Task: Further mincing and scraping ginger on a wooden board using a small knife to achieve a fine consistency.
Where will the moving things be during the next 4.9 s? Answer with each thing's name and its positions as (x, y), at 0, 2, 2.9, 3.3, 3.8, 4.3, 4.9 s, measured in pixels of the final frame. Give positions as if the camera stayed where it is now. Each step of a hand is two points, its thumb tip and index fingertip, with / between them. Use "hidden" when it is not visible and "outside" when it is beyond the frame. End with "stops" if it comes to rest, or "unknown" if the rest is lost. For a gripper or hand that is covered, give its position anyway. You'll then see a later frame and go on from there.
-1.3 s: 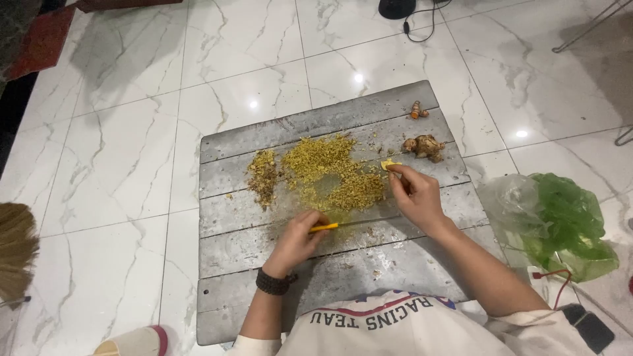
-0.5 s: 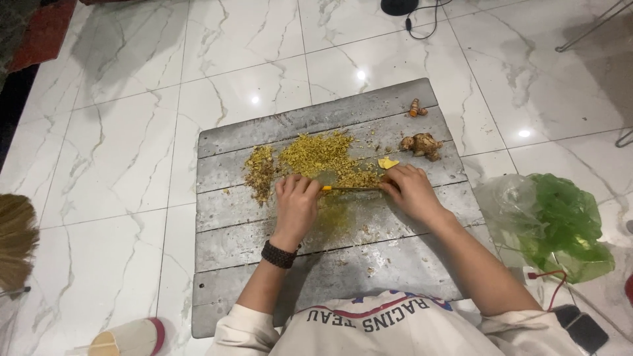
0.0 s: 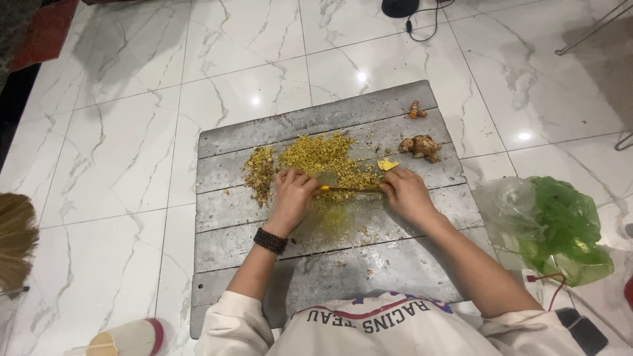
left hand: (322, 190)/(318, 189) (322, 183)/(323, 180) (322, 173)/(324, 176) (326, 177)/(326, 177) (323, 181)/(323, 184) (322, 186)/(325, 187) (321, 186)/(327, 186)

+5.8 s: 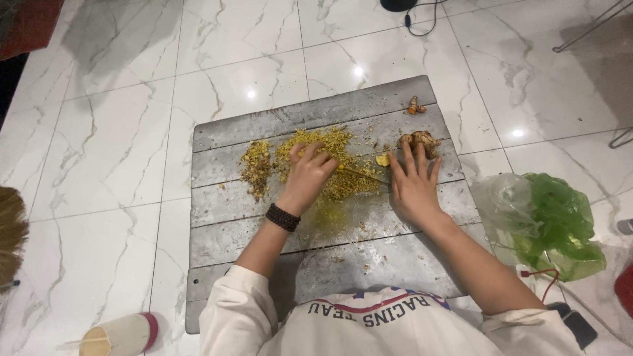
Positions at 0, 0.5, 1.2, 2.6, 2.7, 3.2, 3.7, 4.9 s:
small knife with yellow handle: (346, 169) (346, 173) (339, 185) (340, 178) (342, 172) stops
left hand: (334, 168)/(333, 169) (332, 173)/(334, 175) (321, 183)/(323, 187) (328, 173)/(328, 178) (331, 171)/(330, 176) (331, 165)/(331, 171) (332, 165)/(331, 172) (334, 164)/(339, 167)

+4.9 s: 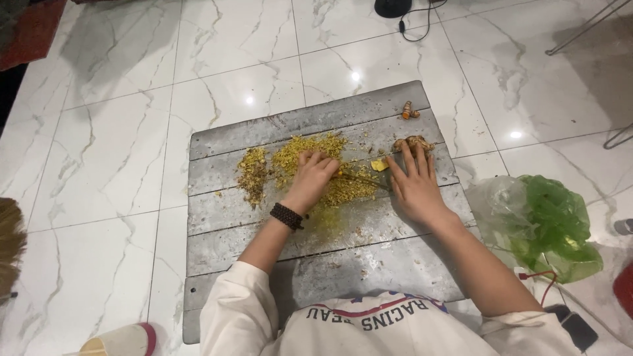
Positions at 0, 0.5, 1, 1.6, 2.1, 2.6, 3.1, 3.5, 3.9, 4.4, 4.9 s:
small knife with yellow handle: (342, 174) (343, 178) (332, 189) (333, 181) (333, 178) (335, 177) (336, 177) (337, 178) (338, 176) (337, 177) (335, 182)
left hand: (330, 168)/(335, 171) (333, 174)/(333, 175) (319, 187)/(318, 190) (318, 178)/(321, 181) (319, 177)/(321, 180) (325, 175)/(326, 177) (326, 173)/(328, 176) (325, 175)/(328, 177) (323, 178)/(328, 174) (326, 174)/(327, 178) (321, 180)/(324, 181)
right hand: (393, 180)/(386, 161) (387, 181)/(383, 163) (374, 181)/(374, 158) (375, 179)/(375, 157) (377, 179)/(378, 158) stops

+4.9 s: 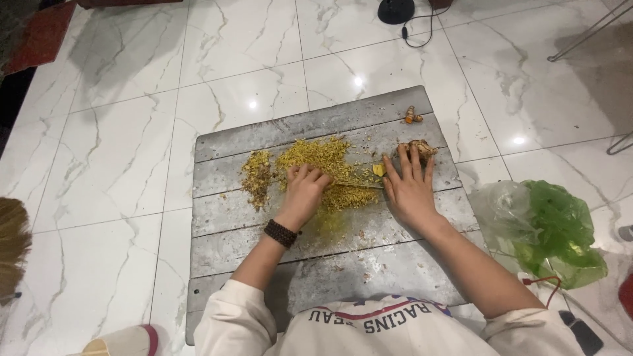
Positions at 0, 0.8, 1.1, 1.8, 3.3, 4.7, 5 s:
small knife with yellow handle: (338, 184) (337, 191) (346, 204) (338, 191) (338, 179) (338, 187) (338, 186)
left hand: (325, 182)/(328, 183) (327, 191)/(328, 191) (334, 211)/(339, 207) (324, 193)/(326, 192) (325, 177)/(326, 181) (322, 184)/(329, 188) (324, 178)/(328, 184)

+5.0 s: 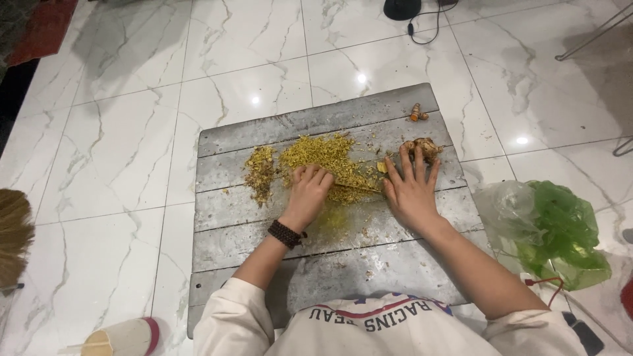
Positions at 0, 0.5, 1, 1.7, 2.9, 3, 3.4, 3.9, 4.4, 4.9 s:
left hand: (326, 177)/(330, 183) (327, 174)/(334, 178) (333, 171)/(336, 175) (330, 175)/(335, 177) (329, 180)/(331, 183) (329, 180)/(331, 184) (335, 179)/(334, 182) (336, 180)/(334, 182) (336, 174)/(341, 175) (336, 175)/(340, 176)

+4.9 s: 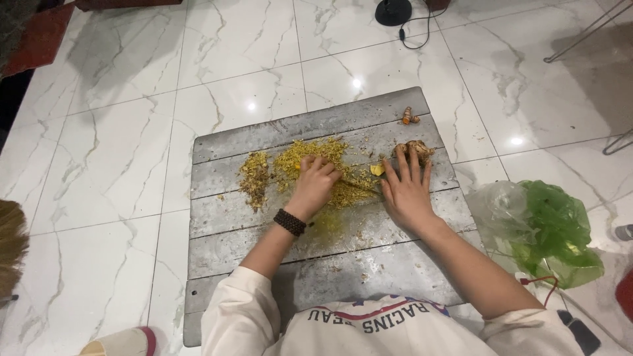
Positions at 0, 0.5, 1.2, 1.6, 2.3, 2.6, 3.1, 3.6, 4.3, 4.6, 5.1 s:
small knife with yellow handle: (341, 181) (336, 183) (334, 196) (331, 197) (332, 192) (334, 192) (335, 189) stops
left hand: (333, 176)/(337, 177) (326, 179)/(331, 180) (314, 200)/(313, 197) (308, 201)/(309, 198) (308, 195)/(317, 192) (312, 192)/(319, 189) (310, 190)/(320, 185) (313, 187)/(323, 181) (319, 182)/(326, 179) (317, 186)/(323, 185) (313, 182)/(326, 178)

